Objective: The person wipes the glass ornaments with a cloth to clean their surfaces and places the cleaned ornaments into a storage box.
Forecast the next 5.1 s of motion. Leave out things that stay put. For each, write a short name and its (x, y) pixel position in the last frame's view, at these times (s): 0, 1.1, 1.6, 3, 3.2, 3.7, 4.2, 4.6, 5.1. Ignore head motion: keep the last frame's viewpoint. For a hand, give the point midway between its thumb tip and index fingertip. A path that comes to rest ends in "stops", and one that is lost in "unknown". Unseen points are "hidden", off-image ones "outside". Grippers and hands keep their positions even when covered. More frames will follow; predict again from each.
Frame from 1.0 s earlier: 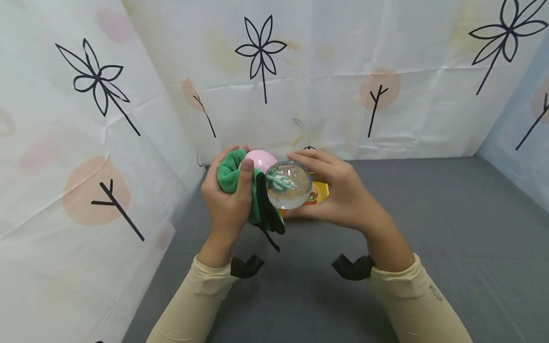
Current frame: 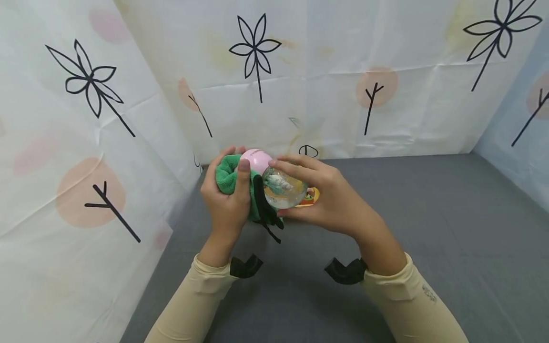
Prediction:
glass snow globe with pink base: (276, 177) (303, 156) (304, 156) (297, 168) (298, 169) (298, 173) stops
green and black cleaning cloth: (251, 191) (255, 193) (264, 204) (294, 242) (295, 245) (295, 246) (294, 246) (295, 249) (292, 253)
left hand: (240, 154) (248, 154) (274, 172) (311, 241) (313, 239) (312, 238) (308, 238) (311, 243) (310, 252)
right hand: (273, 192) (306, 158) (307, 157) (293, 162) (292, 162) (294, 166) stops

